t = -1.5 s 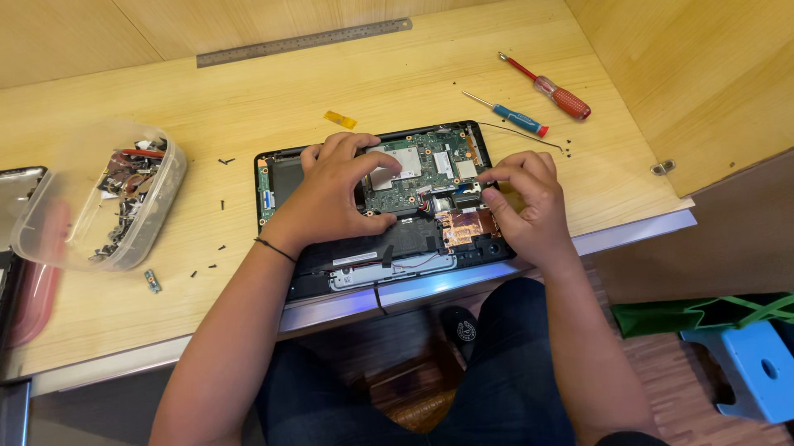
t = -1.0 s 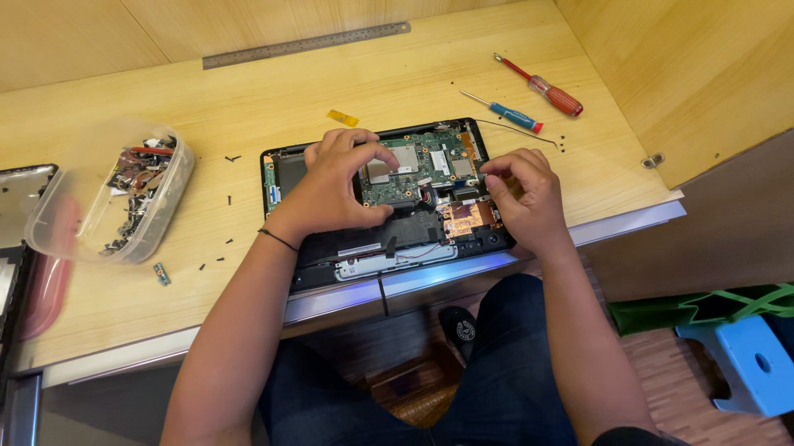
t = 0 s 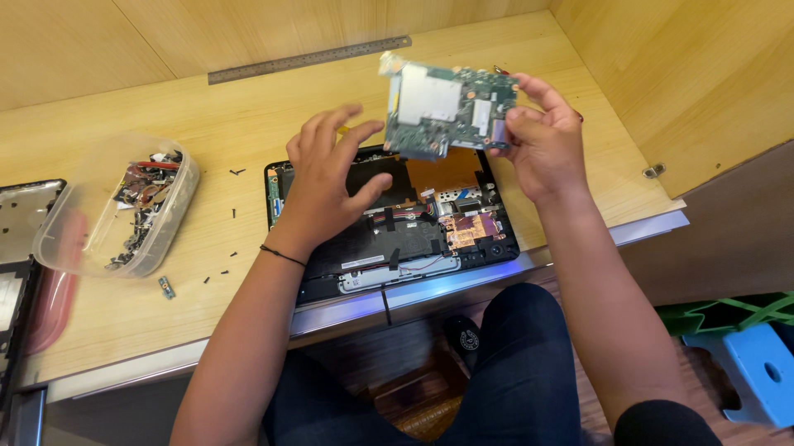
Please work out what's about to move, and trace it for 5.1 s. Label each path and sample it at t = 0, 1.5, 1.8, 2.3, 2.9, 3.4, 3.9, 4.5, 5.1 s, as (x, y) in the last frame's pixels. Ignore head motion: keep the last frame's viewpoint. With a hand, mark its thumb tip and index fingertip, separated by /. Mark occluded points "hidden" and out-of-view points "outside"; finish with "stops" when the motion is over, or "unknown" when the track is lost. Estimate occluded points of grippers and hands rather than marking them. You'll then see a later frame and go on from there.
green circuit board: (449, 109) (450, 153) (438, 150) (438, 142) (448, 134) (452, 144) (425, 127) (415, 125) (407, 134)
battery cable with white connector: (428, 197) (425, 222) (426, 220) (425, 221) (409, 207) (407, 205) (424, 194) stops
left hand: (389, 178)/(382, 130) (409, 234)/(421, 228) (403, 239)/(421, 227) (395, 246)/(417, 227) (401, 213)/(404, 207) (398, 192)/(380, 169) (379, 154)/(354, 128) (381, 155)/(351, 125) (366, 167)/(340, 108)
right hand: (505, 117)/(515, 77) (504, 151)/(509, 114) (493, 148)/(499, 111) (492, 143)/(499, 107) (500, 138)/(510, 107) (504, 140)/(505, 115) (513, 133)/(517, 116) (430, 205)/(430, 204) (436, 203)/(435, 196)

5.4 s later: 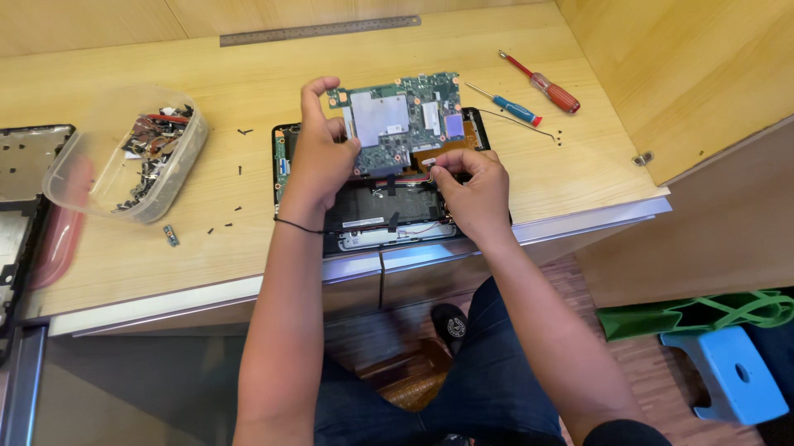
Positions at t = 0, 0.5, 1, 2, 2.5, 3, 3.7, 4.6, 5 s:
green circuit board: (397, 120) (408, 135) (404, 134) (413, 139) (413, 141) (419, 142) (386, 115) (353, 81) (394, 115)
opened black tablet chassis: (386, 185) (386, 185) (386, 185) (386, 185) (386, 185) (386, 185) (386, 185) (400, 177) (404, 176)
battery cable with white connector: (428, 162) (429, 165) (431, 162) (433, 167) (433, 168) (435, 168) (431, 165) (432, 146) (440, 140)
left hand: (350, 146)/(340, 88) (369, 160)/(353, 103) (369, 160)/(350, 107) (368, 164)/(364, 113) (368, 167)/(366, 117) (371, 170)/(375, 123) (353, 148)/(333, 93) (333, 127)/(303, 65) (388, 112)/(393, 63)
right hand: (437, 172)/(436, 167) (436, 174)/(438, 167) (437, 173)/(439, 168) (443, 165)/(448, 163) (444, 167)/(450, 166) (441, 168)/(447, 166) (439, 173)/(443, 167) (432, 153)/(437, 147) (445, 141)/(451, 134)

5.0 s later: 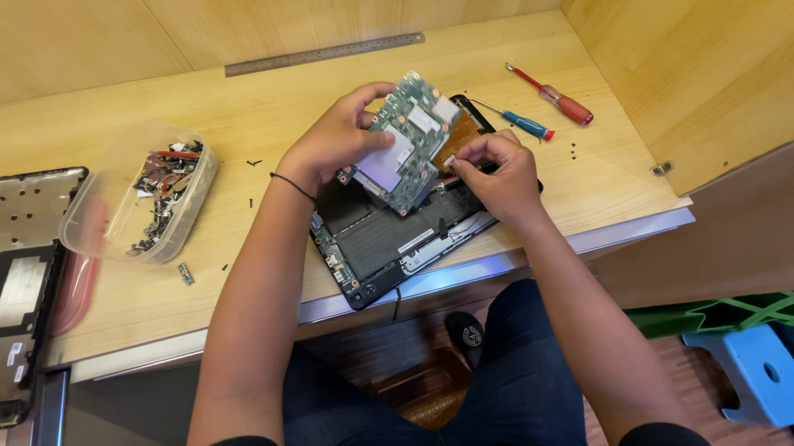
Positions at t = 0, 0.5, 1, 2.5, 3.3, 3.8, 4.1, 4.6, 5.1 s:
left hand: (395, 140)/(399, 90) (406, 142)/(419, 96) (406, 138)/(421, 92) (395, 136)/(411, 100) (396, 136)/(411, 100) (398, 140)/(415, 103) (406, 142)/(419, 98) (410, 141)/(422, 94) (412, 141)/(423, 90)
right hand: (455, 165)/(460, 158) (454, 159)/(472, 159) (450, 159)/(470, 157) (454, 165)/(450, 144) (455, 164)/(453, 145) (454, 164)/(443, 149) (454, 159)/(469, 147) stops

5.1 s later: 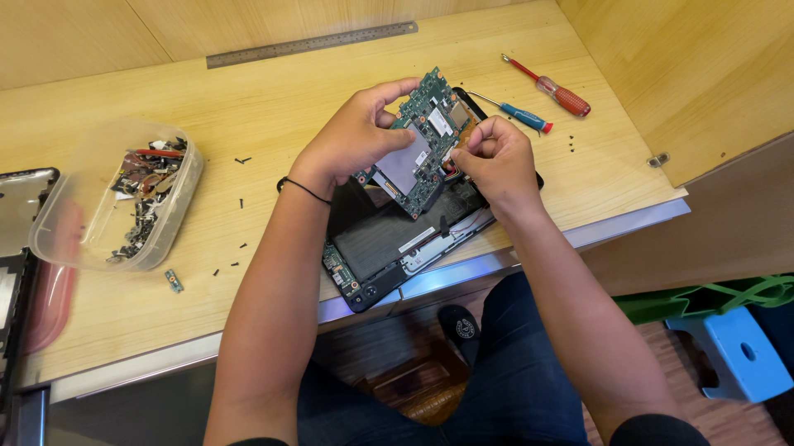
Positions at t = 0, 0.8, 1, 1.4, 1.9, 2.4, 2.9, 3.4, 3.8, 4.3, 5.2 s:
green circuit board: (414, 145) (414, 146) (411, 146) (397, 137) (409, 183) (432, 110) (423, 110) (384, 91) (411, 93) (412, 96) (406, 123)
left hand: (411, 137)/(421, 82) (409, 138)/(421, 82) (408, 137)/(416, 85) (388, 124)/(395, 84) (394, 179)/(436, 106) (336, 54)/(375, 44) (388, 88)/(396, 51) (360, 81)/(346, 56) (393, 88)/(380, 56) (392, 86)/(378, 59) (391, 88)/(385, 73)
right hand: (450, 152)/(473, 147) (450, 152)/(473, 148) (453, 152)/(470, 149) (455, 154)/(460, 150) (477, 124)/(466, 109) (488, 145)/(506, 138) (450, 166)/(475, 155) (459, 163)/(458, 153) (457, 159)/(454, 160) (458, 166)/(456, 160) (481, 153)/(470, 149)

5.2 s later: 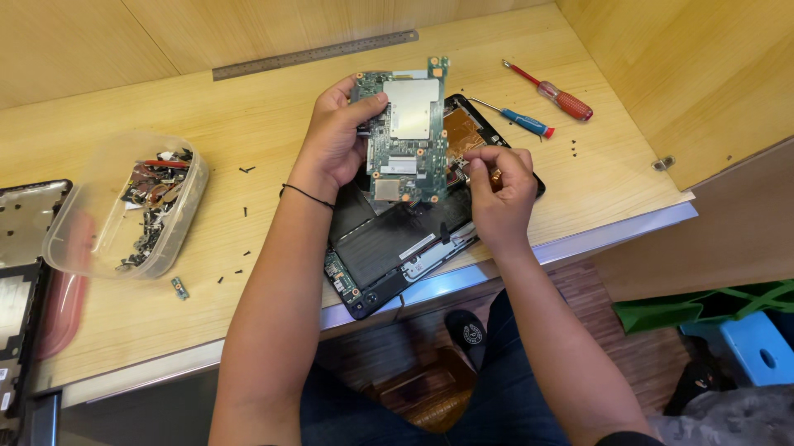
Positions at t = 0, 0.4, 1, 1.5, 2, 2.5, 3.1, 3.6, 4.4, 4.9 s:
green circuit board: (404, 131) (406, 149) (421, 112) (431, 107) (420, 92) (446, 114) (454, 123) stops
battery cable with white connector: (462, 166) (448, 165) hidden hidden (446, 164) stops
left hand: (388, 97)/(383, 82) (401, 107)/(400, 78) (387, 89)/(387, 54) (391, 100)/(388, 57) (388, 100)/(375, 68) (413, 128)/(413, 84) (425, 136)/(424, 87) (428, 141)/(439, 92) stops
right hand: (479, 160)/(469, 155) (447, 172)/(453, 159) (472, 172)/(489, 134) (516, 121)/(519, 105) (457, 170)/(454, 160) (444, 170)/(449, 164) (448, 164)/(445, 167) (451, 162)/(446, 170) (448, 168)/(453, 167) (449, 167)/(452, 162)

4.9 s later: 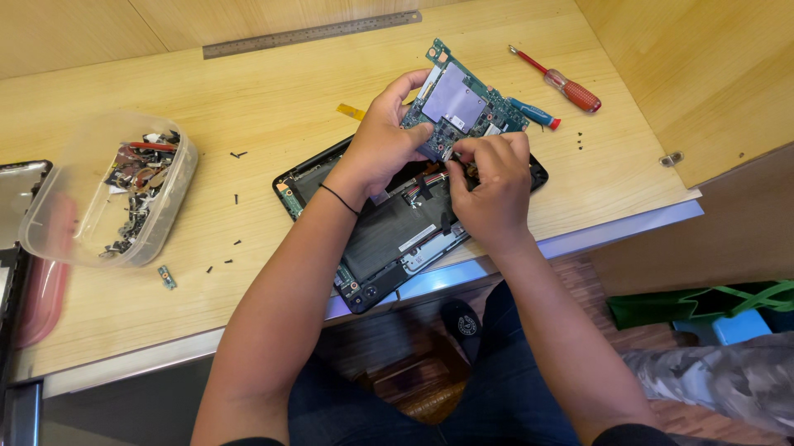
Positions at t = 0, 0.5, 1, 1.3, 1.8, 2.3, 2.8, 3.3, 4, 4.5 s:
green circuit board: (459, 108) (454, 110) (457, 105) (456, 102) (446, 98) (451, 105) stops
left hand: (432, 130)/(439, 81) (428, 129)/(437, 81) (430, 130)/(442, 87) (430, 128)/(442, 85) (414, 124)/(420, 82) (418, 135)/(427, 91) stops

